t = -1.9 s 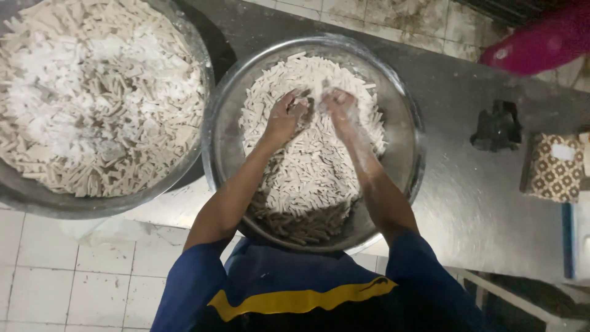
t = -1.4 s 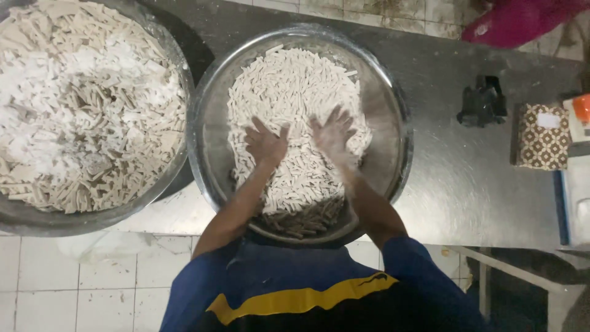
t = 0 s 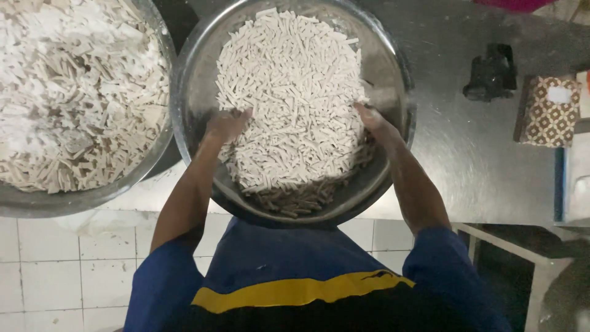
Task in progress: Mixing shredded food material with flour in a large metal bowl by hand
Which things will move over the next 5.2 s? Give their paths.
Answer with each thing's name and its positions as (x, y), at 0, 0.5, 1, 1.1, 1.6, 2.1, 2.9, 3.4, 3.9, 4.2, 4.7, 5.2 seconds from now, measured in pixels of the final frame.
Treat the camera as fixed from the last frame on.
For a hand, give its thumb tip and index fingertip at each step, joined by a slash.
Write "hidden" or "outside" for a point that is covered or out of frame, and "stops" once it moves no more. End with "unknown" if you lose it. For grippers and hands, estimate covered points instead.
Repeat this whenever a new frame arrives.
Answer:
left hand: (252, 108)/(233, 114) (270, 118)/(273, 121) (284, 113)/(267, 96) (279, 122)/(265, 105) (292, 108)/(293, 99) (288, 114)/(289, 112) (267, 113)/(267, 112) (280, 109)/(262, 112) (276, 105)/(258, 84) (262, 105)/(260, 89) (275, 100)/(281, 104) (298, 108)/(293, 107)
right hand: (363, 102)/(355, 103) (316, 121)/(321, 97) (353, 72)/(335, 73) (330, 71)/(334, 72) (302, 107)/(300, 111) (307, 102)/(309, 111) (339, 90)/(334, 84) (333, 131)/(329, 118) (316, 117)/(329, 93) (288, 155)/(295, 133) (285, 112)/(286, 116) (302, 100)/(301, 103)

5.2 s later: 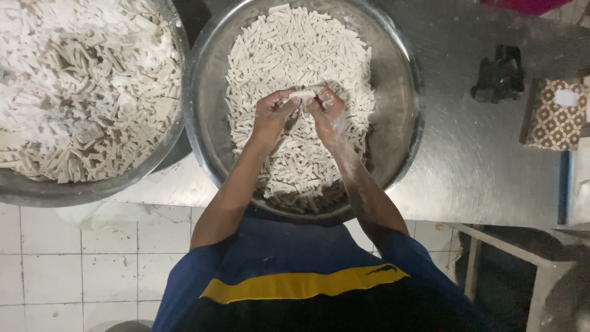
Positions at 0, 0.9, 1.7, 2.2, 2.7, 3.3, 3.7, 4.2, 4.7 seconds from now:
pile of floured dough strips: (300, 111) (299, 109) (298, 110) (293, 112) (310, 108) (304, 108) (303, 108) (311, 108) (313, 105)
left hand: (302, 101)/(297, 101) (264, 76)/(251, 64) (278, 72)/(278, 57) (297, 41)/(298, 38) (304, 131)/(301, 129) (286, 133)/(290, 125) (286, 135)/(285, 120) (324, 121)/(322, 120) (332, 128)/(334, 121)
right hand: (307, 94)/(306, 97) (328, 82)/(329, 83) (352, 47)/(339, 42) (327, 76)/(334, 79) (311, 124)/(312, 133) (350, 113)/(349, 115) (335, 87)/(340, 94) (327, 118)/(328, 118) (336, 114)/(339, 119)

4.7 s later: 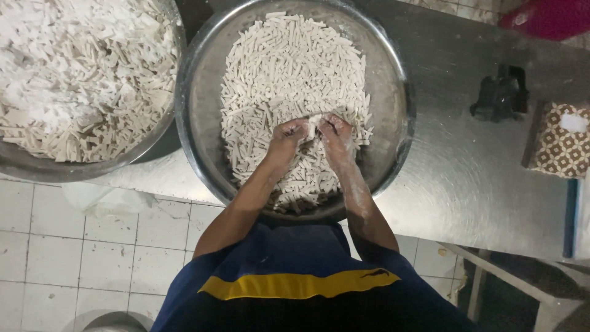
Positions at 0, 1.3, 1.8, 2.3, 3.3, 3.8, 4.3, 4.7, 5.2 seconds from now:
pile of floured dough strips: (295, 109) (293, 114) (295, 123) (299, 128) (286, 135) (289, 131) (291, 129) (286, 122) (285, 124)
left hand: (311, 132)/(314, 126) (273, 91)/(260, 72) (261, 137)/(253, 144) (282, 142)/(274, 147) (265, 172)/(249, 167) (277, 162)/(280, 149) (297, 173)/(278, 174) (282, 139)/(253, 137) (255, 115)/(248, 87)
right hand: (319, 120)/(321, 125) (325, 89)/(328, 77) (358, 125)/(355, 124) (362, 175)/(361, 168) (355, 162)/(335, 155) (318, 152)/(311, 144) (313, 147)/(294, 166) (326, 153)/(314, 134) unknown

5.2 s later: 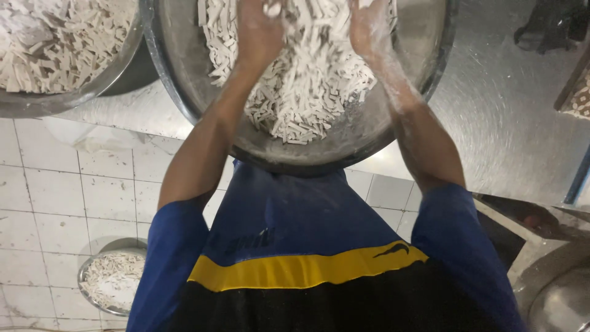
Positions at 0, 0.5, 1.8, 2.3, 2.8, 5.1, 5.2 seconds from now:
pile of floured dough strips: (299, 46) (299, 43) (299, 30) (294, 28) (297, 29) (305, 35) (305, 40)
left hand: (261, 32)/outside (303, 103)/(273, 93) (276, 22)/(260, 12) (311, 130)/(314, 94) (244, 21)/(214, 19) (263, 71)/(247, 72) (276, 71)/(257, 83)

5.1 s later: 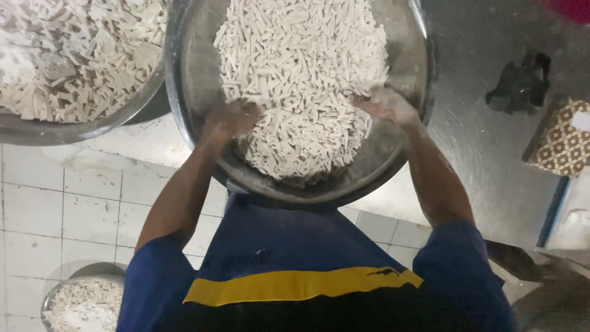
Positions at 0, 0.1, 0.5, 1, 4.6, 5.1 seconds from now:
left hand: (263, 112)/(247, 111) (275, 113)/(255, 121) (292, 109)/(275, 96) (275, 73)/(264, 71) (313, 162)/(277, 136) (311, 57)/(272, 20)
right hand: (374, 105)/(357, 92) (364, 108)/(348, 109) (313, 98)/(313, 98) (356, 65)/(365, 79) (311, 146)/(303, 152) (329, 66)/(348, 32)

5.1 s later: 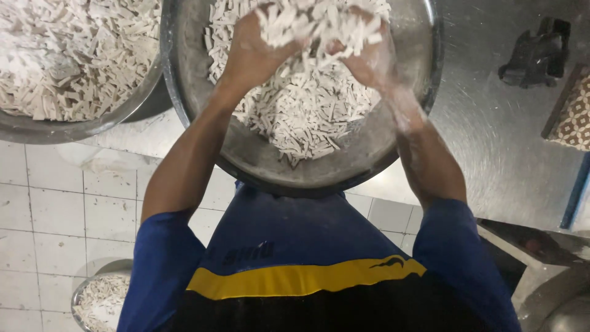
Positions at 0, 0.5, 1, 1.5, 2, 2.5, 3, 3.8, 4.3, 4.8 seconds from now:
pile of floured dough strips: (302, 60) (303, 73) (297, 64) (299, 62) (297, 54) (298, 64) (297, 61) (296, 60) (302, 59) (298, 65)
left hand: (307, 39)/(266, 4) (263, 39)/outside (302, 136)/(267, 126) (285, 21)/(277, 22) (300, 48)/(270, 0) (318, 127)/(303, 129) (272, 61)/(240, 30) (267, 114)/(268, 123) (240, 31)/(227, 21) outside
right hand: (327, 48)/(345, 11) (382, 13)/(370, 4) (294, 152)/(311, 131) (332, 38)/(352, 23) (279, 116)/(291, 62) (336, 76)/(353, 63) (280, 126)/(287, 107) (268, 85)/(276, 60) (352, 88)/(354, 57) (302, 2)/outside

